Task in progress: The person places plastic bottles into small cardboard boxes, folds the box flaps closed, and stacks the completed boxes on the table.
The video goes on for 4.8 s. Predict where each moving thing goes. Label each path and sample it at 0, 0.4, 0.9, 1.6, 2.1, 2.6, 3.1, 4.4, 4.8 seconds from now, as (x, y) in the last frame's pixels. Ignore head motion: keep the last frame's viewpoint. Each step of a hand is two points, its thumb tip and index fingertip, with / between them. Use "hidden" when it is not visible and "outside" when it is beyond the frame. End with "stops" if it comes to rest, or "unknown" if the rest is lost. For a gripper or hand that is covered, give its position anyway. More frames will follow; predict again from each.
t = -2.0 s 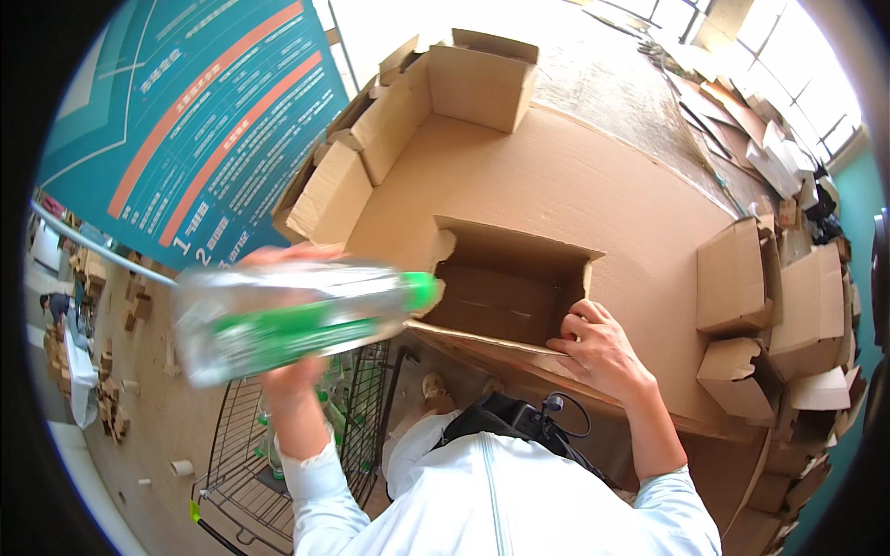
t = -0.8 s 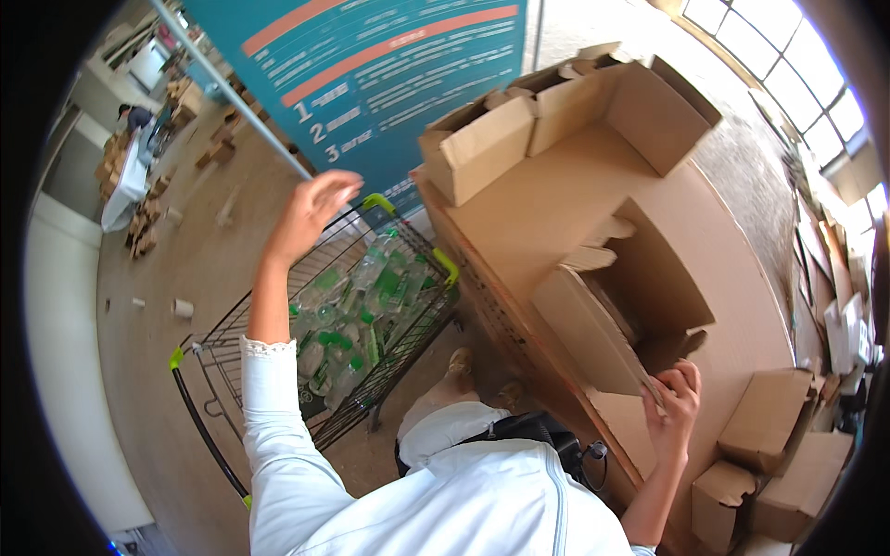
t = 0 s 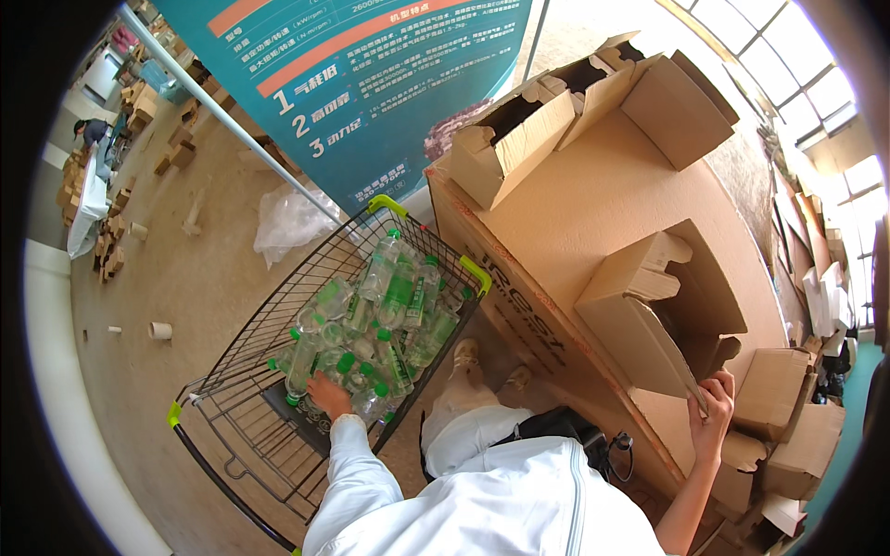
small cardboard box: (659, 314) (662, 313) (676, 320) (687, 332) (671, 325) (657, 318) (660, 317) (631, 131) (644, 132)
clear bottle with green cap: hidden (309, 367) (590, 263) (640, 318) (666, 320) hidden hidden hidden hidden
left hand: (337, 388)/(316, 372) (330, 373)/(299, 367) (610, 354)/(567, 134) (618, 326)/(631, 309) (631, 331)/(627, 297) (629, 296)/(679, 238) (600, 307)/(671, 270) (632, 163)/(614, 110) (642, 164)/(621, 110)
right hand: (692, 396)/(694, 389) (690, 394)/(693, 389) (681, 396)/(686, 388) (671, 399)/(677, 393) (653, 381)/(678, 357) (677, 343)/(705, 317) (648, 383)/(685, 327) (657, 142)/(674, 119) (638, 332)/(664, 296)

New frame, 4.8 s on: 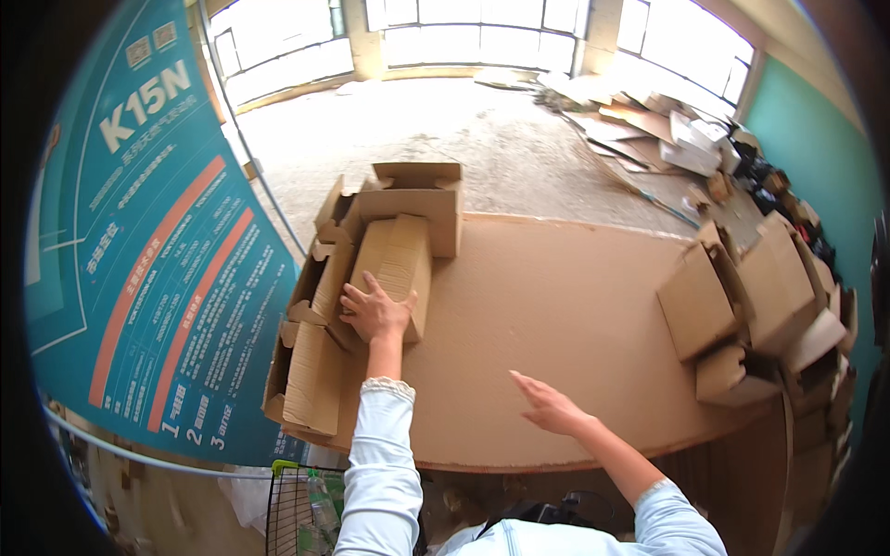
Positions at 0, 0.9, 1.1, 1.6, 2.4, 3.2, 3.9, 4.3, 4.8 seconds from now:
small cardboard box: (702, 299) (702, 299) (694, 290) (529, 384) (489, 421) (500, 429) (519, 435) (531, 415) (515, 419)
clear bottle with green cap: hidden hidden hidden hidden (389, 550) outside (524, 435) (524, 412) (524, 412)
left hand: (412, 296)/(364, 272) (444, 446)/(425, 417) (426, 477)/(410, 459) (367, 550)/(347, 543) (407, 542)/(387, 553) outside (496, 462)/(503, 422) (502, 423)/(504, 412) (331, 531)/(330, 529)
right hand: (522, 414)/(516, 371) (702, 306)/(715, 283) (677, 300)/(681, 293) (566, 409)/(562, 404) (563, 454)/(556, 446) (565, 465)/(564, 459) (562, 480)/(569, 475) (569, 464)/(572, 460) (583, 440)/(582, 435)

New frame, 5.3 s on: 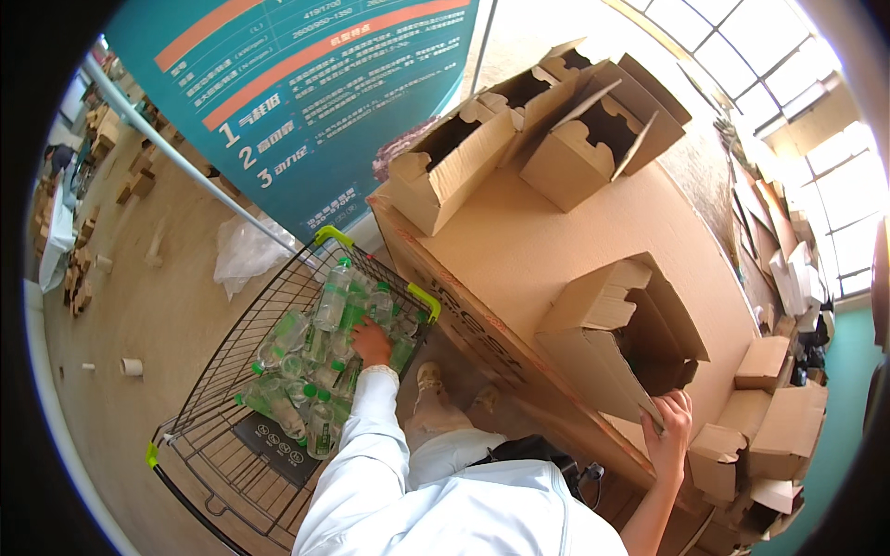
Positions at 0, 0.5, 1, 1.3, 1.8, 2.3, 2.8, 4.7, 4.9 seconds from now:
small cardboard box: (623, 341) (632, 338) (646, 360) (642, 349) (640, 349) (629, 345) (621, 346) (515, 208) (515, 208)
clear bottle with green cap: (378, 314) (362, 309) (720, 320) (610, 360) (622, 353) (635, 345) hidden hidden hidden
left hand: (390, 341)/(361, 316) (363, 343)/(366, 310) (687, 367)/(719, 301) (578, 360)/(600, 333) (613, 348)/(619, 330) (586, 354)/(585, 307) (588, 320)/(656, 277) (480, 239)/(455, 171) (493, 209)/(494, 163)
right hand: (645, 413)/(649, 403) (635, 408)/(640, 403) (645, 417)/(651, 413) (640, 417)/(644, 416) (637, 420)/(645, 411) (615, 415)/(642, 387) (631, 386)/(659, 357) (639, 376)/(670, 346) (729, 460)/(755, 456)

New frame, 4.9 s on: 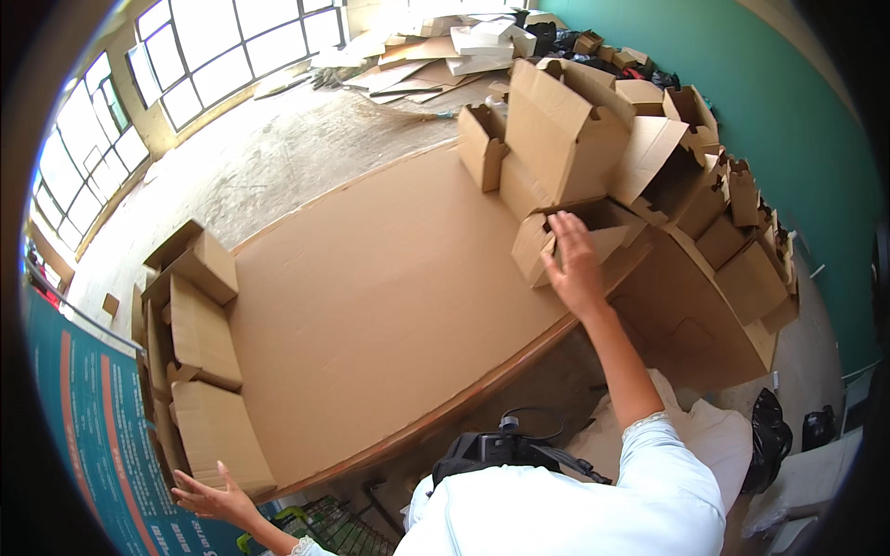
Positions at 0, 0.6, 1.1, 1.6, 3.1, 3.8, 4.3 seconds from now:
small cardboard box: (563, 132) (545, 127) (310, 324) (302, 399) (338, 415) (324, 407) (324, 407)
clear bottle with green cap: hidden hidden hidden (300, 550) (320, 391) (316, 414) (316, 414)
left hand: (213, 464)/(176, 468) (299, 432)/(266, 415) outside (315, 555)/outside (327, 435)/(294, 385) (330, 408)/(328, 401) unknown
right hand: (542, 253)/(549, 212) (547, 117)/(560, 108) (359, 306)/(350, 298) (363, 415)/(340, 410) (396, 415)/(393, 409) (374, 415)/(354, 407) outside

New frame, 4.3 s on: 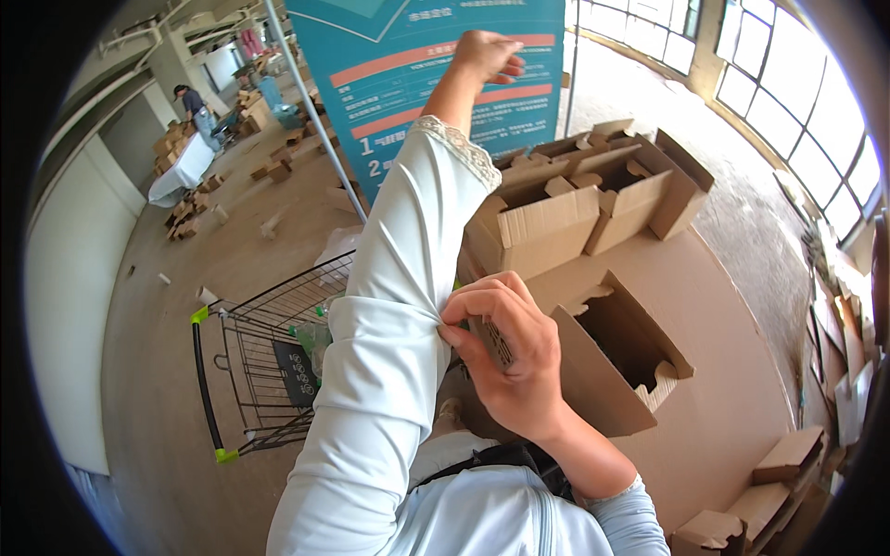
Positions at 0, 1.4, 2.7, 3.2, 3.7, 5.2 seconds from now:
clear bottle with green cap: hidden (407, 314) (446, 224) (677, 309) (599, 375) (606, 361)
left hand: (523, 44)/(516, 48) (395, 331)/(387, 319) (446, 247)/(467, 214) (657, 330)/(676, 295) (578, 366)/(591, 341) (554, 362)/(565, 322)
right hand: (453, 333)/(453, 314) (691, 405)/(715, 391) (674, 394)/(676, 405) (664, 387)/(656, 406) (657, 393)/(650, 407) (666, 443)/(648, 401)

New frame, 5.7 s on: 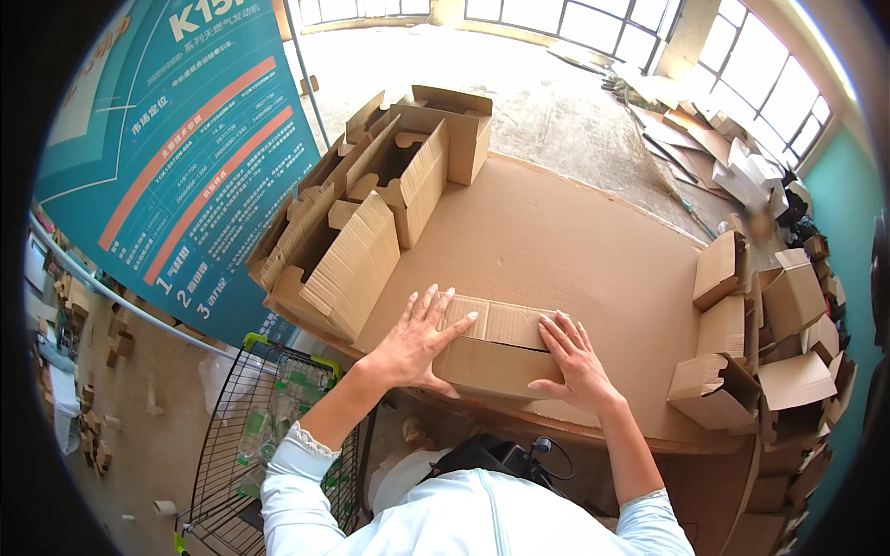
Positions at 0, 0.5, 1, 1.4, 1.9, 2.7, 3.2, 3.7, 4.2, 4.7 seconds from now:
small cardboard box: (494, 347) (505, 347) (497, 206) (500, 163) stops
small cardboard box: (719, 270) (719, 270) (719, 270) (719, 270) (719, 270) (689, 257) (537, 308) (500, 336) (487, 345) (493, 361)
clear bottle with green cap: hidden hidden hidden hidden hidden hidden hidden (283, 483) (224, 437) (523, 349)
left hand: (449, 384)/(470, 310) (448, 380)/(475, 312) (493, 246)/(468, 196) (516, 181)/(481, 150) (481, 165)/(452, 136) (300, 462)/(286, 453) (279, 499)/(274, 501) (306, 490)/(282, 498) (226, 435)/(219, 425) (502, 382)/(508, 328)
right hand: (531, 381)/(540, 326) (545, 397)/(550, 335) (534, 222)/(535, 181) (553, 373)/(580, 335) (710, 315)/(741, 293) (702, 258)/(708, 257) (587, 332)/(590, 331) (561, 384)/(553, 374) (536, 387)/(534, 381) (544, 390)/(544, 389)

